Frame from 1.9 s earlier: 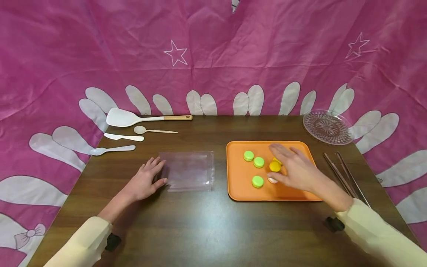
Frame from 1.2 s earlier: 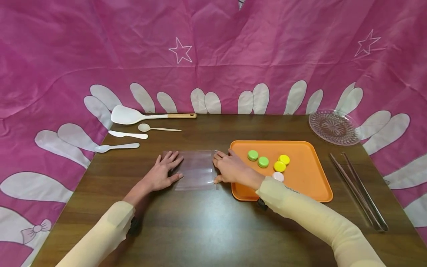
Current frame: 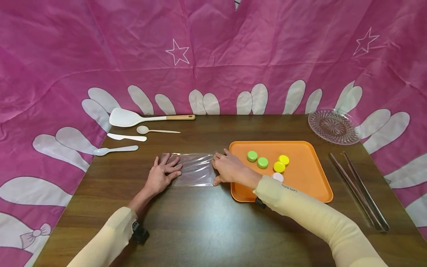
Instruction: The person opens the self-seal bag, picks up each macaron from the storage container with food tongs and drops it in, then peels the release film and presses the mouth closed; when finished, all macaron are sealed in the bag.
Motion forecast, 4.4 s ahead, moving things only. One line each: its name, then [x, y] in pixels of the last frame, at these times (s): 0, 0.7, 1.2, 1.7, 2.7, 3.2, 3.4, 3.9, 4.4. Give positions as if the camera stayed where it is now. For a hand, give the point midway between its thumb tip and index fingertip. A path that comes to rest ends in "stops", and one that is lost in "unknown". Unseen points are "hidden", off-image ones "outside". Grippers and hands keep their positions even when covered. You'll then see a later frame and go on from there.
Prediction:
right hand: [211, 175] [242, 164] [245, 173] [210, 173] [209, 172] [210, 173] [210, 172] [206, 177] [209, 176]

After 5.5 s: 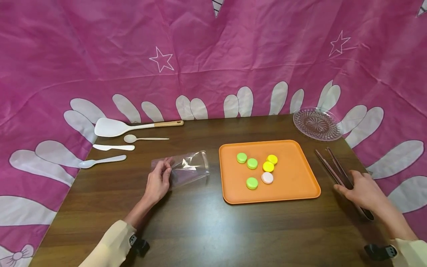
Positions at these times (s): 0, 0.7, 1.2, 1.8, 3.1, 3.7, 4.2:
metal food tongs: [344, 181] [342, 181] [339, 174] [320, 177] [315, 172] [314, 171] [314, 168]
right hand: [343, 178] [342, 177] [338, 174] [317, 178] [311, 172] [310, 172] [310, 168]

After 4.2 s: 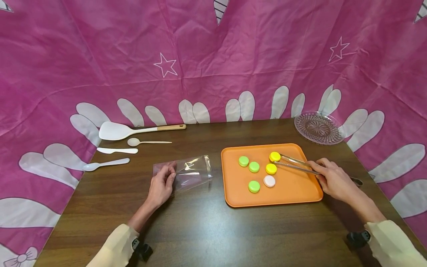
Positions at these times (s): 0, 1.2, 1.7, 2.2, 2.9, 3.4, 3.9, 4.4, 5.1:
metal food tongs: [316, 171] [260, 164] [232, 165] [216, 166] [208, 168] [206, 169] [206, 168] [220, 167] [254, 167]
yellow macaron: [275, 156] [220, 164] [196, 172] [180, 174] [174, 174] [172, 175] stops
right hand: [311, 171] [255, 166] [229, 167] [212, 168] [205, 170] [201, 171] [201, 169] [215, 170] [248, 169]

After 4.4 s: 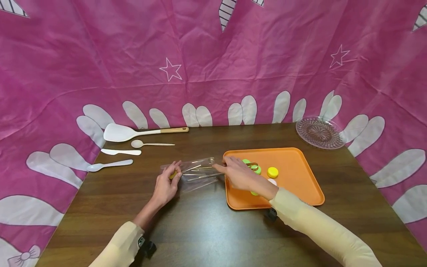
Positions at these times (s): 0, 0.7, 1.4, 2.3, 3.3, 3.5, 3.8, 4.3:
metal food tongs: [222, 169] [256, 170] [287, 172] [318, 180] [317, 183] stops
right hand: [217, 173] [250, 171] [282, 172] [310, 179] [309, 183] stops

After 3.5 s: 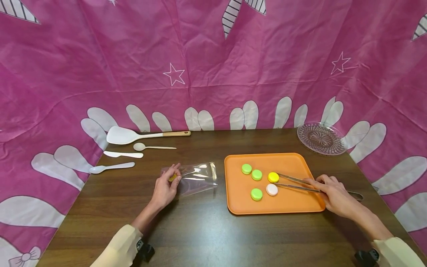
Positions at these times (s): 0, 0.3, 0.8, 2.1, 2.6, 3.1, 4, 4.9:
metal food tongs: [318, 188] [318, 187] [317, 187] [313, 183] [303, 180] [287, 175] [247, 172] [218, 174]
yellow macaron: [274, 177] [274, 177] [273, 177] [270, 173] [261, 172] [246, 170] [210, 174] [182, 182]
right hand: [310, 188] [308, 187] [309, 187] [308, 183] [298, 181] [281, 175] [244, 173] [214, 176]

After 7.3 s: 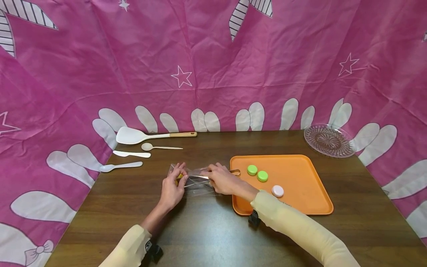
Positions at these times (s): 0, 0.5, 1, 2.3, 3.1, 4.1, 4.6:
metal food tongs: [209, 177] [211, 177] [224, 175] [281, 170] [304, 178] [329, 193] [335, 199]
right hand: [204, 180] [208, 180] [222, 177] [276, 170] [298, 178] [322, 193] [329, 199]

